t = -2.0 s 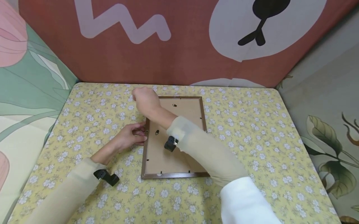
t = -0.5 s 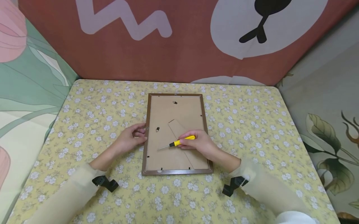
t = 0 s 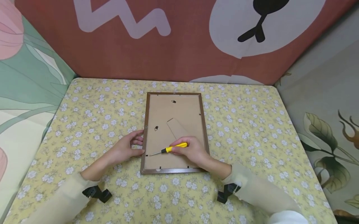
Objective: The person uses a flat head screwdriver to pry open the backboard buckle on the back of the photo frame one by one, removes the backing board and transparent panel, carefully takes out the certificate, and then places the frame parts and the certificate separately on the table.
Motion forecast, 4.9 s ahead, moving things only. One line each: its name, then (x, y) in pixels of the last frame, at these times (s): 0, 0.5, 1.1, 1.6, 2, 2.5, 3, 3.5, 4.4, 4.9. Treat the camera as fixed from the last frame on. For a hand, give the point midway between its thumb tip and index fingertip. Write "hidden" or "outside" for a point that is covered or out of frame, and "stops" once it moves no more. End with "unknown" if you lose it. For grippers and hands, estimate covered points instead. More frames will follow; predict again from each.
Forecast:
yellow-handled flat head screwdriver: (168, 149) (167, 149) (168, 149) (158, 147) (161, 144) (165, 140) (171, 133) (213, 127) (243, 125) (243, 125)
left hand: (145, 141) (145, 141) (145, 142) (146, 141) (144, 140) (145, 140) (146, 141) (146, 141) (145, 143) (145, 151)
right hand: (172, 149) (170, 149) (169, 150) (156, 150) (142, 153) (141, 150) (170, 127) (216, 121) (246, 124) (245, 121)

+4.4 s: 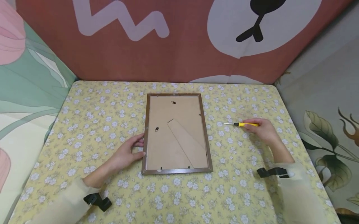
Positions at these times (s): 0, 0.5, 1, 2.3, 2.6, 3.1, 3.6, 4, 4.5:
left hand: (145, 144) (146, 151) (147, 160) (130, 141) (127, 141) (124, 132) (127, 125) (132, 115) (134, 116)
right hand: (246, 123) (245, 121) (218, 103) (211, 105) (211, 109) (211, 115) (214, 129) (214, 140) (216, 141)

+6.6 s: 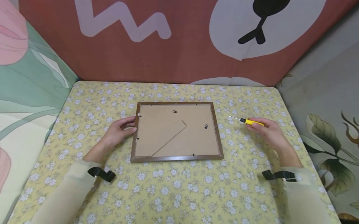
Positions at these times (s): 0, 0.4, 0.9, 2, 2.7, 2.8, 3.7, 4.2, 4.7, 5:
yellow-handled flat head screwdriver: (247, 121) (228, 118) (200, 112) (159, 114) (158, 113) (157, 113) (157, 113) (155, 112) (151, 109) (152, 111)
right hand: (252, 122) (232, 117) (205, 112) (164, 112) (163, 113) (163, 113) (162, 113) (157, 111) (154, 106) (155, 109)

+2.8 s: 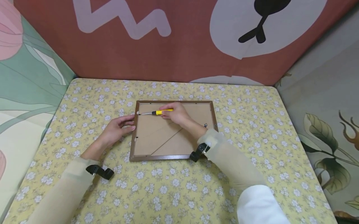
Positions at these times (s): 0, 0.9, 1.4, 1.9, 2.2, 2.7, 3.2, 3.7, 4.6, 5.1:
yellow-handled flat head screwdriver: (158, 113) (157, 113) (154, 111) (152, 109) (152, 110) (146, 107) (145, 106) (144, 106) (157, 131) (155, 134)
right hand: (162, 112) (161, 112) (156, 109) (153, 105) (154, 108) (144, 105) (132, 104) (141, 106) (159, 132) (157, 134)

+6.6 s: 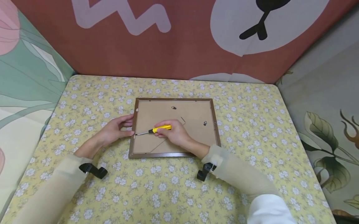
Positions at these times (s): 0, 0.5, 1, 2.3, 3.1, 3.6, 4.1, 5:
yellow-handled flat head screwdriver: (154, 131) (154, 131) (152, 131) hidden (164, 122) (187, 122) (218, 118) (244, 122)
right hand: (157, 130) (157, 129) (154, 133) (125, 128) (169, 120) (195, 122) (228, 119) (249, 122)

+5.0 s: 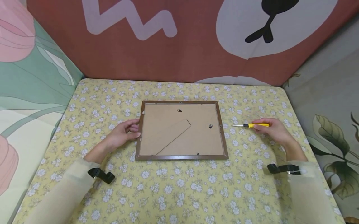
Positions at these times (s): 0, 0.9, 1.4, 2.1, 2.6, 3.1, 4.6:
left hand: (141, 127) (140, 139) (141, 145) (138, 140) (129, 133) (127, 130) (147, 103)
right hand: (255, 125) (248, 116) (220, 104) (218, 108) (221, 121) (217, 122) (207, 146)

